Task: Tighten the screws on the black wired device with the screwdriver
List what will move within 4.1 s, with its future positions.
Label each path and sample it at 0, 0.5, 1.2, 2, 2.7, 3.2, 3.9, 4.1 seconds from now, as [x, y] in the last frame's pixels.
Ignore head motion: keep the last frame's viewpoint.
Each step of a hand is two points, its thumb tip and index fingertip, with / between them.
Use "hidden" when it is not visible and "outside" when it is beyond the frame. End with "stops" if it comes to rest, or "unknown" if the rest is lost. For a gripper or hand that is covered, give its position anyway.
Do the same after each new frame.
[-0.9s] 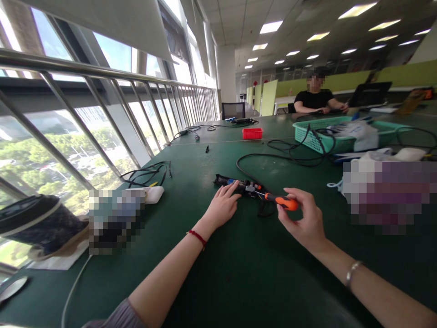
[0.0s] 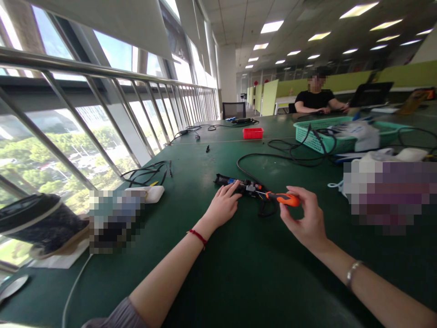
orange and black screwdriver: [279, 198] [278, 198] [283, 206] [279, 199] [281, 206] [282, 208] [277, 210] [263, 224]
right hand: [282, 204]/[287, 189] [281, 204]/[284, 192] [278, 206]/[279, 199] [279, 206]/[282, 194] [276, 208]/[278, 199] [276, 208]/[277, 204] [273, 212]/[273, 211] [260, 233]/[257, 229]

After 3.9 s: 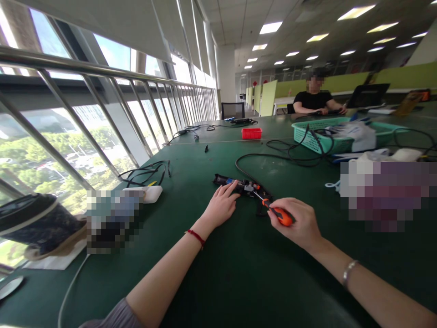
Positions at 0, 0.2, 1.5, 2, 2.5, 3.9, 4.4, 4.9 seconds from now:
orange and black screwdriver: [274, 210] [261, 224] [164, 325] [182, 326] [198, 327] [260, 201] [272, 188] [264, 194]
black wired device: [239, 187] [238, 187] [239, 187] [239, 187] [227, 193] [194, 180] [237, 189] [239, 184]
left hand: [234, 203]/[241, 196] [234, 202]/[240, 196] [236, 195]/[240, 185] [238, 194]/[241, 179] [228, 199]/[226, 192] [190, 184]/[193, 178] [228, 190]/[230, 179] [235, 199]/[239, 194]
right hand: [271, 212]/[270, 211] [258, 233]/[255, 229] outside unknown

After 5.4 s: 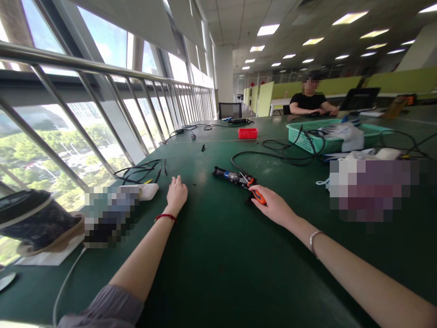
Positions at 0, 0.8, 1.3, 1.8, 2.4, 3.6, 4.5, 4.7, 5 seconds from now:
orange and black screwdriver: [255, 192] [256, 191] [264, 190] [269, 188] [272, 189] [256, 208] [252, 217] stops
black wired device: [236, 178] [235, 177] [236, 177] [237, 178] [234, 180] [234, 180] [228, 183] stops
left hand: [182, 185]/[180, 178] [219, 200]/[231, 193] [218, 194]/[225, 193] [222, 194]/[224, 191] [221, 193]/[225, 194] [223, 198]/[230, 196] [220, 185]/[224, 185] stops
right hand: [254, 200]/[248, 191] [256, 197]/[251, 189] [259, 192]/[258, 189] [263, 190]/[260, 191] [267, 189]/[263, 194] [250, 213]/[251, 211] [248, 224]/[247, 224] [247, 227]/[246, 226] [246, 229]/[245, 227]

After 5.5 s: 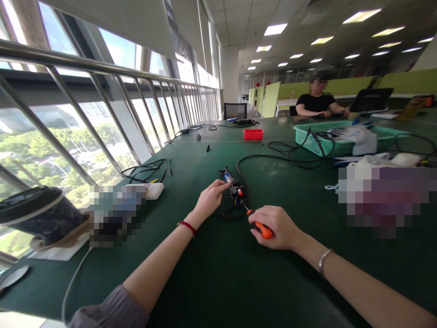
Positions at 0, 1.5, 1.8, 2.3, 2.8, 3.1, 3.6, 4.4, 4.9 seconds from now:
orange and black screwdriver: [257, 222] [257, 223] [256, 224] [256, 224] [256, 224] [259, 212] [260, 200] [263, 205] [265, 206]
left hand: [219, 191]/[231, 184] [230, 194]/[234, 194] [230, 194]/[234, 195] [231, 193]/[233, 195] [228, 197]/[235, 197] [232, 200]/[240, 193] [232, 197]/[244, 188] [236, 193]/[231, 182] [237, 194]/[232, 184]
right hand: [254, 231]/[251, 228] [252, 233]/[251, 229] [252, 232]/[250, 228] [252, 232]/[249, 228] [252, 230]/[249, 226] [255, 214]/[253, 212] [258, 207]/[253, 200] [259, 210]/[255, 206] [262, 209]/[256, 207]

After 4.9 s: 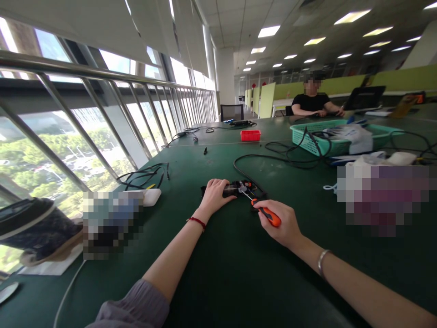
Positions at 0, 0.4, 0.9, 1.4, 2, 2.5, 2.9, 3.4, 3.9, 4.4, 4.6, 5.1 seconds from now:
orange and black screwdriver: [264, 210] [264, 210] [264, 210] [263, 203] [269, 199] [264, 204] [264, 201] [262, 202] [263, 204] [261, 204] [261, 206] [259, 207]
left hand: [236, 197]/[230, 186] [236, 197]/[229, 187] [235, 197]/[230, 187] [235, 197]/[230, 186] [229, 196]/[233, 184] stops
right hand: [260, 213]/[254, 210] [261, 213]/[256, 211] [262, 213]/[255, 211] [271, 206]/[258, 201] [277, 204]/[276, 191] [267, 211]/[271, 196] [267, 210]/[272, 193] [264, 211]/[268, 197] [264, 210]/[267, 196] [263, 211]/[266, 198] [261, 212]/[264, 200] [259, 215]/[261, 202]

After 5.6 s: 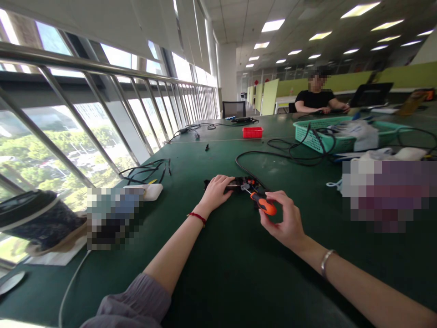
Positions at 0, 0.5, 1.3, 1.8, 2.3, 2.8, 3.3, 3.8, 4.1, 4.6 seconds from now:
right hand: [262, 210]/[264, 196] [260, 211]/[263, 196] [260, 209]/[261, 202] [258, 211]/[259, 204] [262, 209]/[262, 199] [263, 208]/[264, 197] [264, 208]/[266, 197] [267, 209]/[265, 196] [265, 211]/[268, 196] [269, 206]/[271, 192]

